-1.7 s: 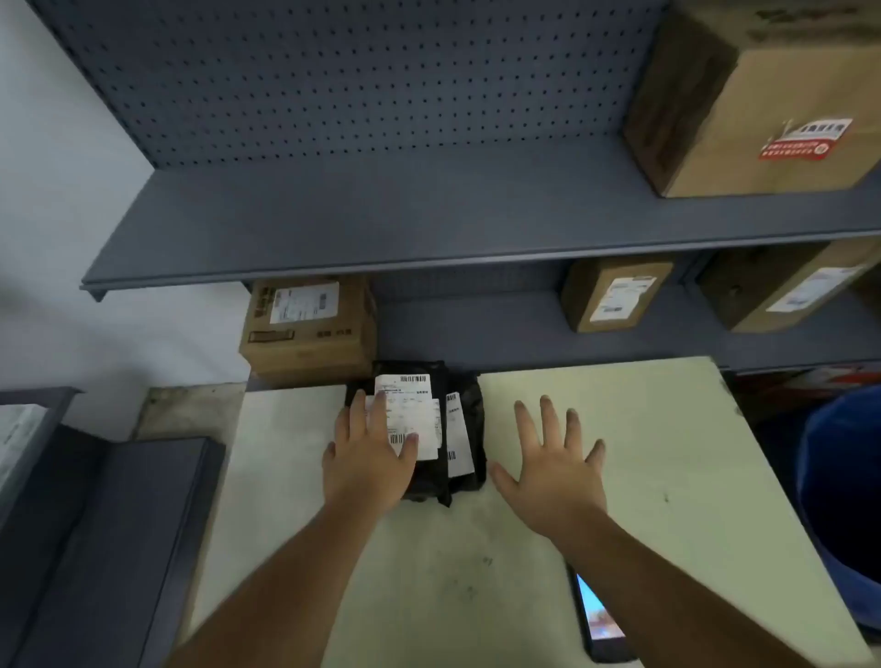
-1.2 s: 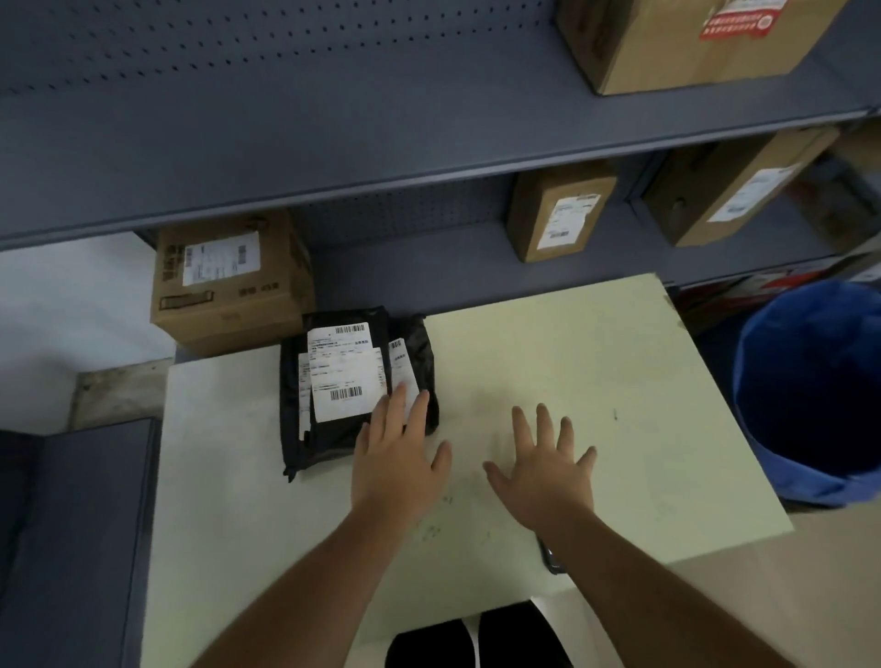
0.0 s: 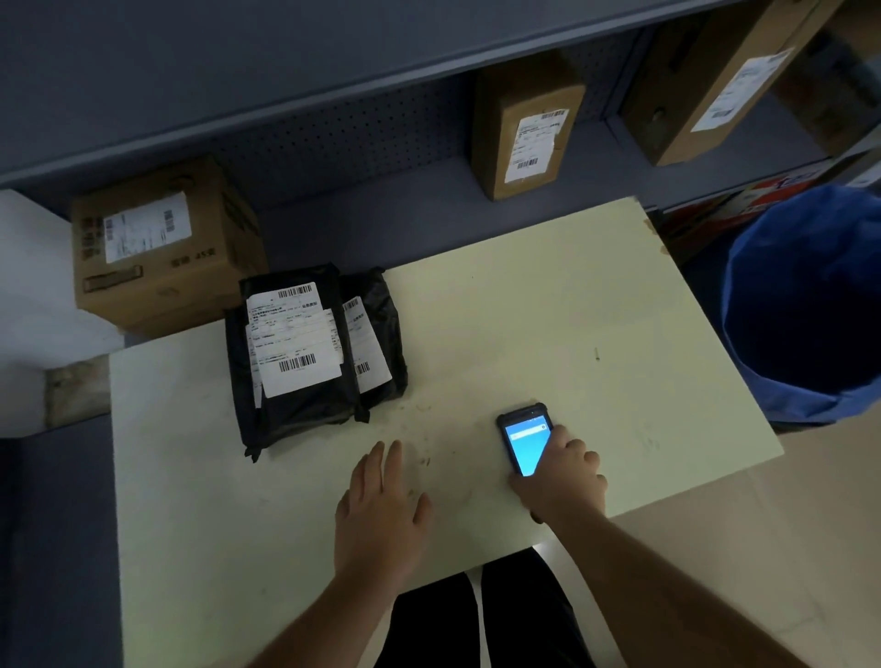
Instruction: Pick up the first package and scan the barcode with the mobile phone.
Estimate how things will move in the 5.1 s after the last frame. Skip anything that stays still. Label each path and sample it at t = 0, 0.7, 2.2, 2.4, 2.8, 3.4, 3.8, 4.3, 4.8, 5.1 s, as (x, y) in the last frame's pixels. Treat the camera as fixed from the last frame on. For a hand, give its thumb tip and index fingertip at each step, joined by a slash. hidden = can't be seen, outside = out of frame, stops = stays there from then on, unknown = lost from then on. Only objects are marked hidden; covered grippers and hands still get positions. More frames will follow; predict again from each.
black mobile phone scanner: (534, 459) (437, 413) (398, 331) (410, 333) (442, 334) (435, 353) (370, 396) (341, 431) (368, 421) (459, 384)
black package with overlapping white labels: (299, 351) (299, 351) (310, 349) (314, 346) (331, 337) (320, 316) (299, 296) (288, 304) (293, 307) (339, 306)
left hand: (423, 488)/(393, 437) (327, 409)/(292, 376) (324, 332)/(270, 334) (329, 329)/(274, 333) (342, 319)/(285, 331) (320, 301)/(299, 299) (297, 293)/(275, 279) (286, 300)/(265, 285) (293, 302)/(270, 289) (339, 296)/(319, 285)
right hand: (514, 476)/(556, 439) (445, 430)/(476, 393) (417, 377)/(448, 329) (423, 380)/(454, 333) (446, 382)/(470, 332) (441, 395)/(465, 349) (404, 414)/(434, 364) (385, 431)/(423, 379) (400, 425)/(436, 374) (451, 404)/(483, 362)

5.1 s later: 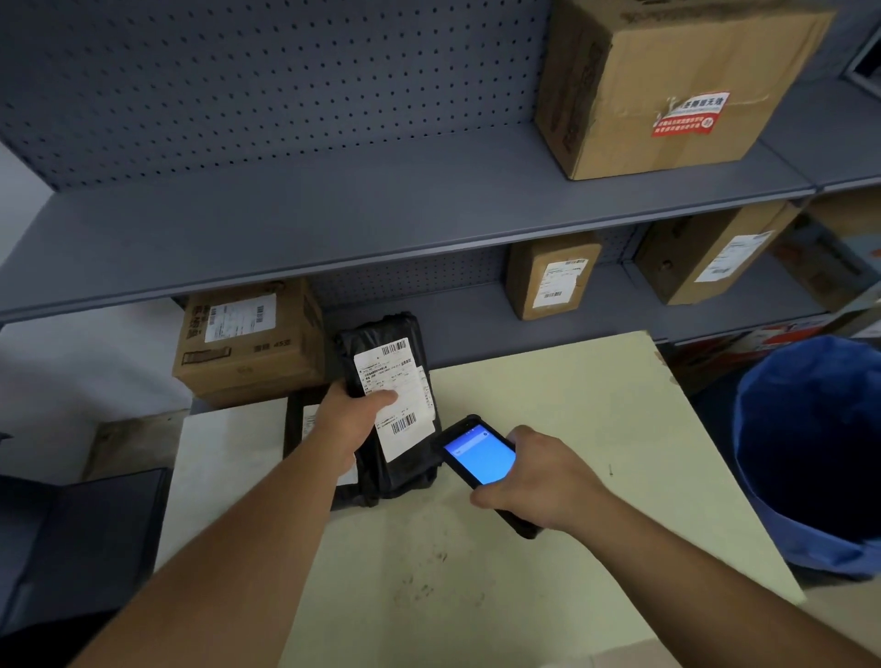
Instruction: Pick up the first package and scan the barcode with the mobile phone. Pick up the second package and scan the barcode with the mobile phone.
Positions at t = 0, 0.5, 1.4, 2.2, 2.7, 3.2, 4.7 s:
black mobile phone scanner: (493, 472) (571, 464) (629, 450) (628, 463) (529, 457) (464, 474) (447, 469)
black package with overlapping white labels: (392, 401) (475, 408) (548, 403) (567, 400) stops
flat black package with white label: (314, 441) (314, 441) (314, 441) (314, 441) (314, 441) (314, 441) (332, 442)
left hand: (394, 393)/(378, 381) (474, 395)/(465, 394) (547, 392)/(544, 400) (545, 387)/(535, 395) (443, 397)/(428, 401) (314, 443)/(282, 445) (344, 430)/(299, 441)
right hand: (478, 496)/(507, 463) (555, 486)/(580, 455) (613, 460)/(634, 442) (612, 474)/(633, 445) (518, 477)/(539, 454) (450, 495)/(471, 456) (435, 488)/(455, 459)

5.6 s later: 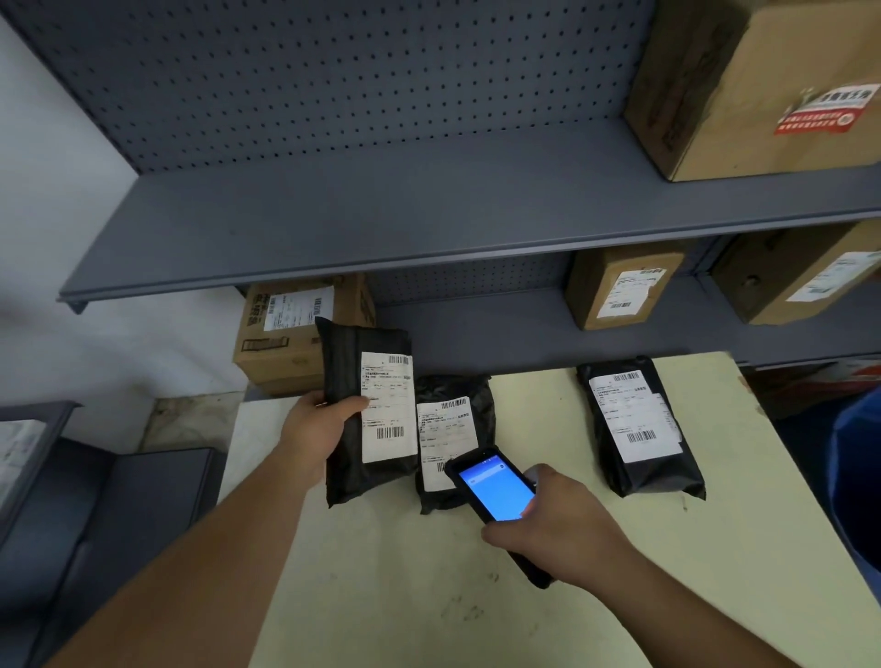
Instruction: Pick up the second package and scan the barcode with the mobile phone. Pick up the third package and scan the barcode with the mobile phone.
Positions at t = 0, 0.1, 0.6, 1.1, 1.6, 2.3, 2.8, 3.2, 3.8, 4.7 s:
black mobile phone scanner: (507, 511) (505, 514) (514, 511) (516, 512) (518, 510) (527, 510) (599, 490) (642, 472) (666, 469) (596, 459)
flat black package with white label: (372, 409) (380, 408) (425, 395) (431, 395) (426, 394) (433, 397) (507, 414) (552, 431) (567, 431) (568, 428)
left hand: (370, 401)/(350, 398) (380, 403)/(360, 396) (419, 398)/(403, 382) (424, 397)/(408, 380) (419, 397)/(403, 379) (424, 396)/(409, 384) (503, 401)/(494, 401) (552, 418)/(540, 421) (558, 416)/(553, 429) (487, 398)/(473, 392)
right hand: (490, 531)/(520, 502) (487, 537)/(521, 506) (492, 527)/(535, 505) (494, 528)/(539, 507) (495, 525)/(540, 506) (505, 525)/(548, 505) (574, 503)/(617, 490) (620, 481)/(659, 476) (647, 478)/(681, 469) (576, 470)/(610, 451)

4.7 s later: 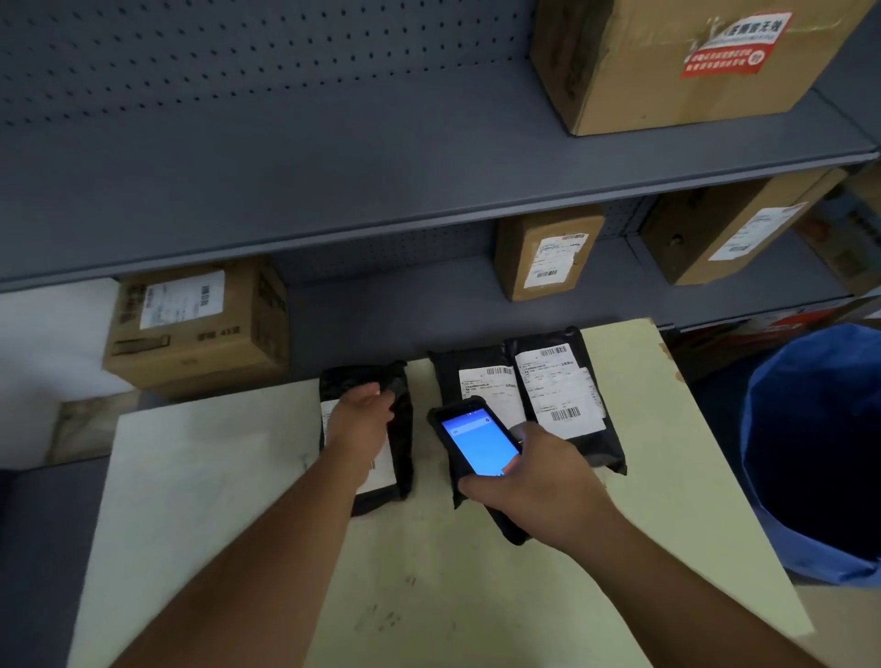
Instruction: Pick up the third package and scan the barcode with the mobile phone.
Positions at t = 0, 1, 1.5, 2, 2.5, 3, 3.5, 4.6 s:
black mobile phone scanner: (489, 464) (452, 475) (462, 478) (460, 498) (415, 539) (358, 560) (347, 576) (405, 567)
crinkled black package with white label: (366, 437) (366, 437) (369, 434) (362, 435) (314, 419) (286, 404) (285, 408) (328, 410)
left hand: (390, 393)/(379, 386) (389, 431)/(327, 443) (388, 432)/(332, 432) (363, 428)/(346, 433) (308, 424)/(296, 411) (282, 410)/(264, 391) (282, 413)/(264, 395) (325, 415)/(308, 397)
right hand: (466, 480)/(506, 452) (434, 491)/(466, 467) (444, 495)/(478, 472) (438, 515)/(479, 493) (390, 567)/(434, 530) (332, 590)/(382, 542) (318, 606)/(372, 562) (379, 597)/(426, 559)

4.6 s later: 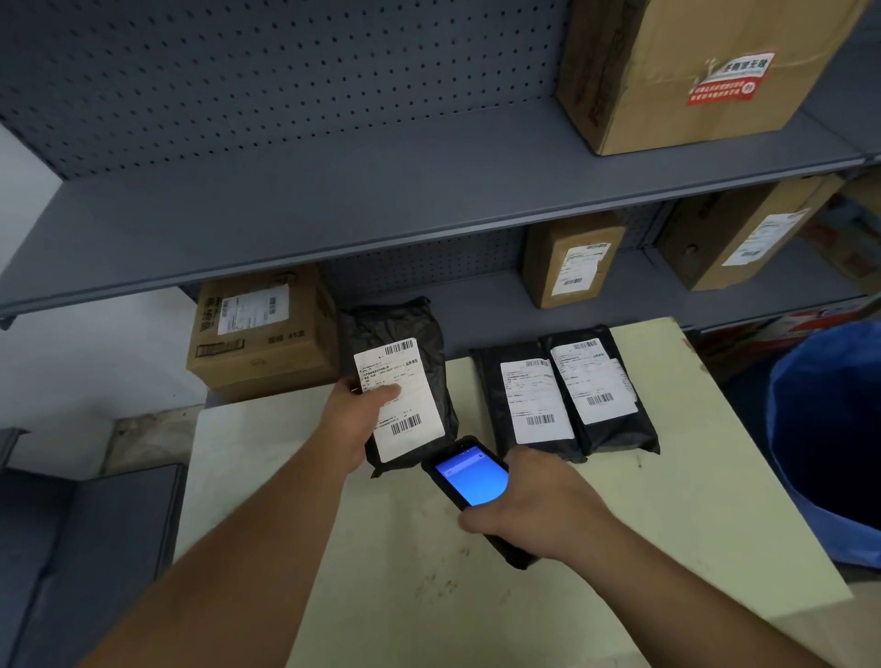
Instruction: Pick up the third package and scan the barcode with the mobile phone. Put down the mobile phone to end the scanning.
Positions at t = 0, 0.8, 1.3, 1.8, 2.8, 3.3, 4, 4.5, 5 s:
black mobile phone scanner: (486, 496) (635, 466) (681, 460) (671, 463) (521, 497) (516, 540) (530, 583) (525, 586) (521, 584)
crinkled black package with white label: (399, 388) (525, 375) (572, 383) stops
left hand: (399, 390)/(381, 379) (529, 367)/(519, 367) (580, 371)/(569, 376) (563, 374)/(563, 376) (439, 416)/(419, 412) (435, 501)/(420, 469) (441, 570)/(426, 521) (442, 578)/(427, 531) (429, 586)/(416, 537)
right hand: (467, 518)/(503, 491) (609, 486)/(639, 472) (653, 476)/(684, 467) (642, 481)/(682, 469) (500, 512)/(537, 490) (493, 553)/(532, 533) (507, 595)/(548, 570) (499, 595)/(548, 560) (495, 587)/(546, 547)

